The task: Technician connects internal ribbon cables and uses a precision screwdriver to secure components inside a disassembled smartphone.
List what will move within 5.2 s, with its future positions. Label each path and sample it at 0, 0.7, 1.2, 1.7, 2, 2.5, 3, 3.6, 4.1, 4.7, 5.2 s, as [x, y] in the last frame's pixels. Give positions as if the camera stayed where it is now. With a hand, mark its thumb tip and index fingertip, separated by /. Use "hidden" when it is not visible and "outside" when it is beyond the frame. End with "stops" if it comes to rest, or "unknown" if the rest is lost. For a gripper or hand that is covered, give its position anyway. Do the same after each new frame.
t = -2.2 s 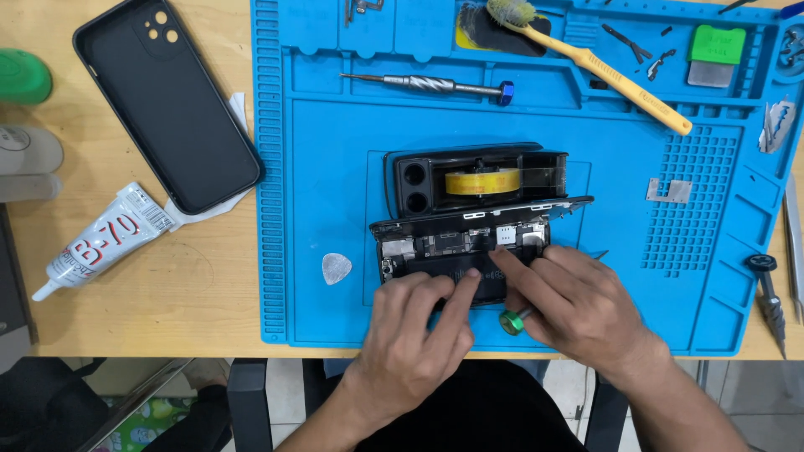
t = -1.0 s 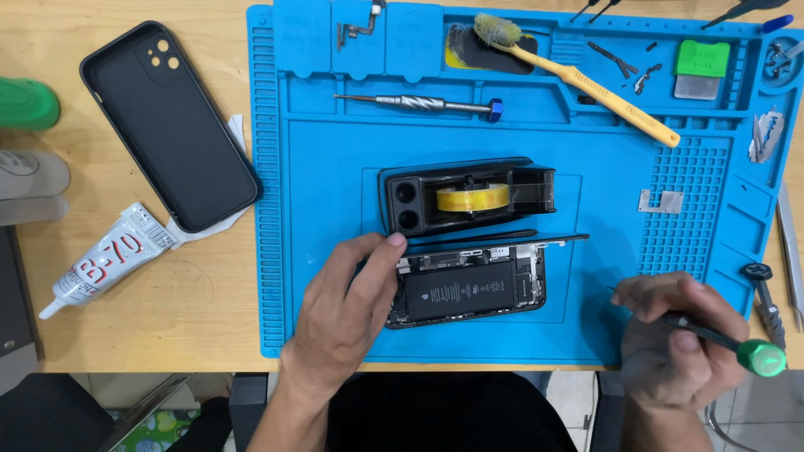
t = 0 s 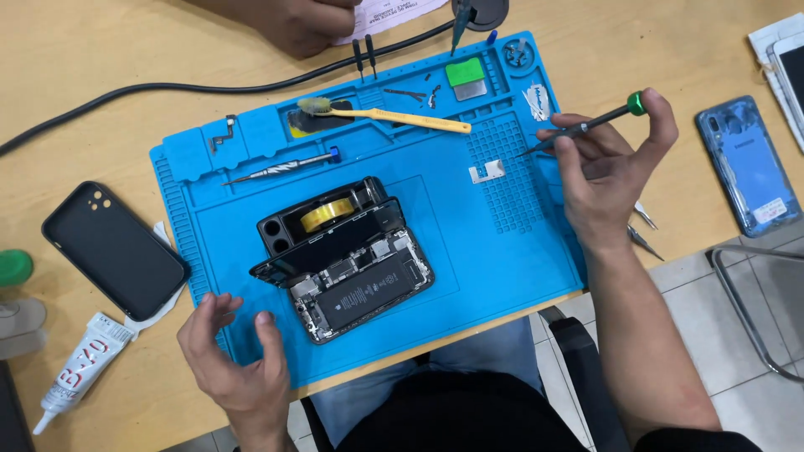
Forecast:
green-capped precision screwdriver: [588, 126] [581, 129] [610, 146] [537, 298] [524, 309] [525, 309] [528, 288] [373, 260] [363, 249] stops
left hand: [256, 312]/[209, 296] [260, 307]/[226, 288] [445, 323]/[428, 334] [465, 439]/[438, 418] outside/[424, 438] [419, 446]/[412, 431] [407, 448]/[363, 406] [308, 308]/[283, 287] [300, 268]/[277, 243] [300, 263]/[280, 247] [294, 264]/[279, 245]
right hand: [565, 134]/[638, 99] [561, 134]/[632, 97] [584, 141]/[695, 132] [547, 320]/[601, 219] [530, 331]/[588, 229] [523, 332]/[602, 238] [522, 315]/[619, 228] [374, 265]/[381, 268] [370, 253]/[363, 246] [370, 252]/[359, 250] [366, 254]/[357, 251]

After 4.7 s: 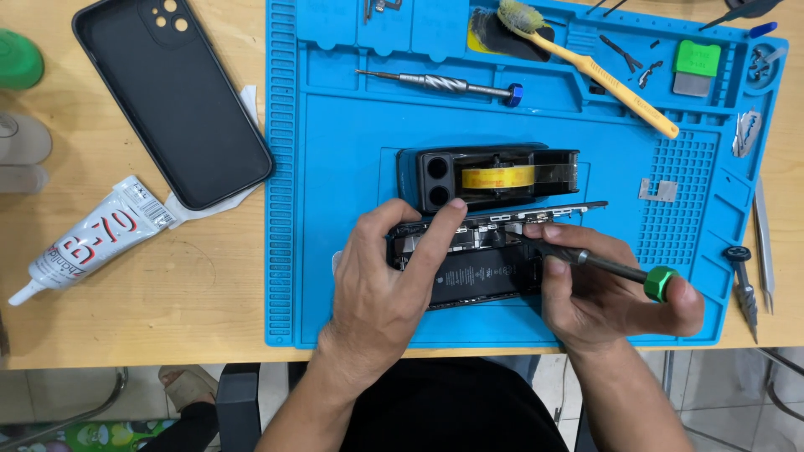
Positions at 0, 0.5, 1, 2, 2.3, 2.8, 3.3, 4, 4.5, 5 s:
green-capped precision screwdriver: [588, 260] [589, 260] [602, 268] [672, 256] [654, 306] [663, 345] [655, 345] [723, 297] [719, 291] [720, 289]
disassembled black smartphone: [471, 254] [471, 253] [472, 250] [490, 284] stops
left hand: [436, 222]/[451, 202] [429, 220]/[451, 200] [423, 220]/[449, 198] [481, 326]/[475, 287] [598, 450]/[590, 395] outside outside/[586, 448] [458, 318]/[476, 240] stops
right hand: [557, 253]/[654, 283] [556, 255]/[656, 285] [566, 263]/[679, 294] [681, 265]/[778, 268] [675, 335]/[730, 282] [693, 381]/[749, 318] [680, 375]/[747, 322] [746, 314]/[796, 308] [739, 306]/[793, 300] [740, 305]/[794, 297]

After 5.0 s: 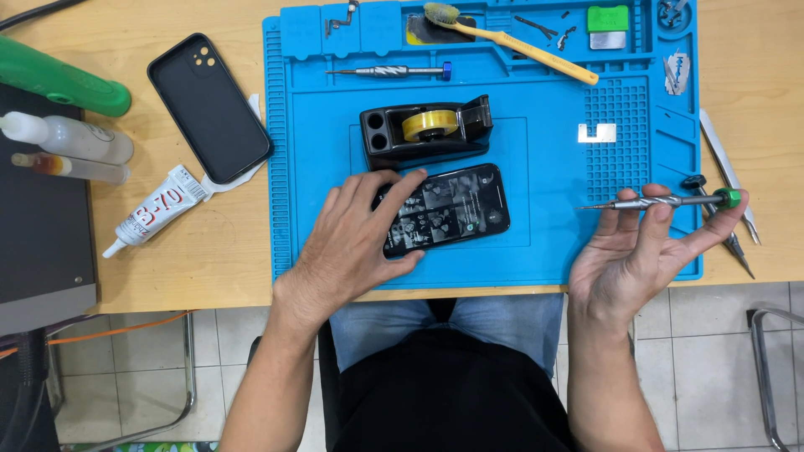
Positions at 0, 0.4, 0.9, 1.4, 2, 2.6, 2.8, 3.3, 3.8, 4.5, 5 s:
green-capped precision screwdriver: [661, 202] [622, 203] [564, 216] [573, 211] [552, 185] [519, 158] [496, 155] [481, 153] [478, 155] [457, 174] [463, 160]
disassembled black smartphone: [441, 210] [443, 208] [441, 209] [440, 206] [425, 205] [418, 192] [407, 189] [400, 180] [398, 180] [393, 180] [391, 179]
left hand: [420, 252]/[420, 173] [421, 251]/[419, 174] [419, 250]/[415, 177] [416, 233]/[408, 185] [391, 180]/[368, 176] [392, 180]/[354, 134] stops
right hand: [665, 203]/[742, 201] [633, 205]/[688, 187] [568, 219]/[618, 186] [578, 214]/[629, 177] [557, 186]/[615, 151] [497, 166]/[571, 145] [477, 167]/[531, 142] [474, 162]/[515, 137] [468, 165]/[504, 139] [449, 186]/[467, 175] [456, 174]/[481, 150]

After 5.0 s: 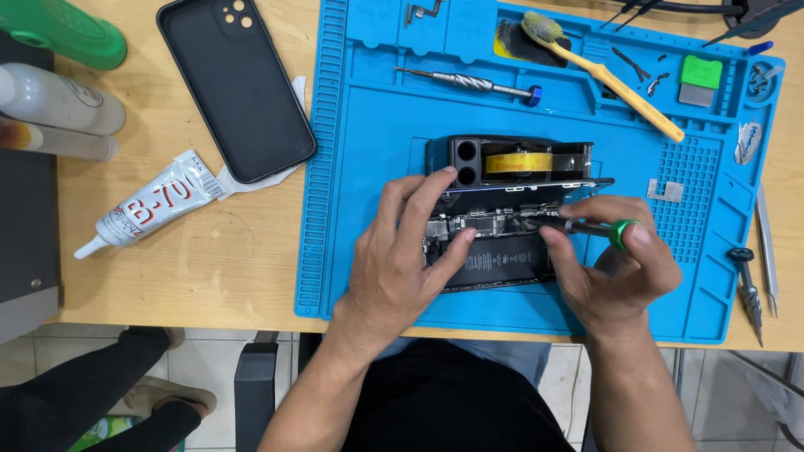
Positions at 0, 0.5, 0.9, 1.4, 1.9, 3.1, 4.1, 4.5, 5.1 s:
green-capped precision screwdriver: [573, 226] [577, 223] [574, 220] [573, 217] outside [788, 320] [772, 381] [766, 376] [727, 285]
disassembled black smartphone: [490, 236] [491, 236] [488, 237] [494, 239] [496, 235] [536, 257] stops
left hand: [471, 227]/[450, 175] [471, 228]/[450, 173] [470, 229]/[450, 173] [472, 227]/[452, 175] [482, 233]/[454, 168] [743, 421]/[733, 358] outside/[697, 425] [700, 439]/[695, 415] [473, 293]/[428, 234]
right hand: [544, 229]/[624, 235] [544, 228]/[625, 228] [554, 216]/[621, 223] [556, 214]/[614, 209] outside outside [775, 401]/outside [772, 396]/outside [675, 269]/outside

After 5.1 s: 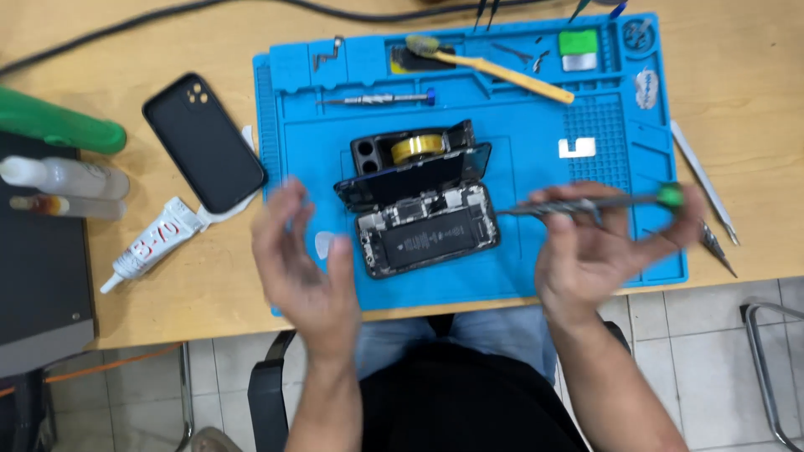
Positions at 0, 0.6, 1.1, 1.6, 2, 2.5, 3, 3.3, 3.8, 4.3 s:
green-capped precision screwdriver: [590, 205] [465, 201] [457, 200] [431, 204] [418, 200] [420, 200] [416, 200] [422, 198] [413, 198] [408, 198]
left hand: [334, 238]/[295, 200] [390, 209]/[367, 170] stops
right hand: [556, 204]/[684, 197] [469, 214]/[518, 189] [467, 211]/[511, 187] [439, 223]/[458, 199] [436, 208]/[444, 187] [437, 218]/[452, 182] [437, 217]/[447, 185] [449, 210]/[458, 180] [429, 219]/[448, 183] [435, 210]/[442, 186]

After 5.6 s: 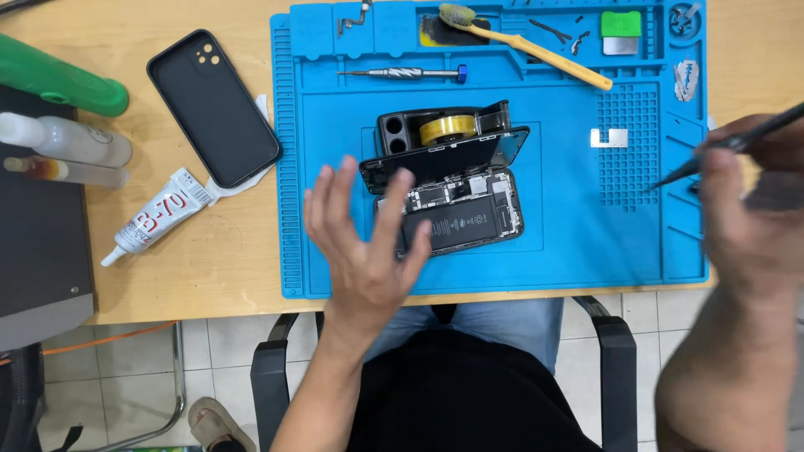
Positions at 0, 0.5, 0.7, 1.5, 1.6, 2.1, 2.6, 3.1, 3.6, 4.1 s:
green-capped precision screwdriver: [735, 143] [782, 110] [785, 109] [743, 90] hidden hidden hidden hidden hidden hidden
small notched metal shield plate: [611, 138] [611, 138] [611, 138] [521, 170] [509, 175] [445, 198] [441, 195] stops
left hand: [428, 217]/[406, 175] [469, 234]/[457, 198] [467, 235]/[456, 199] [381, 271]/[377, 252] [405, 257]/[408, 249] [430, 196]/[425, 206] [424, 198]/[429, 199] [427, 222]/[433, 204] [427, 227]/[432, 204] [428, 230]/[434, 203]
right hand: [716, 145]/[725, 138] [777, 126]/[781, 94] [775, 122]/[791, 85] [593, 189]/[591, 186] [503, 233]/[506, 220] [458, 203]/[459, 205] [465, 211]/[453, 204] [465, 212]/[450, 206] [459, 215]/[447, 203] [457, 218]/[445, 201]

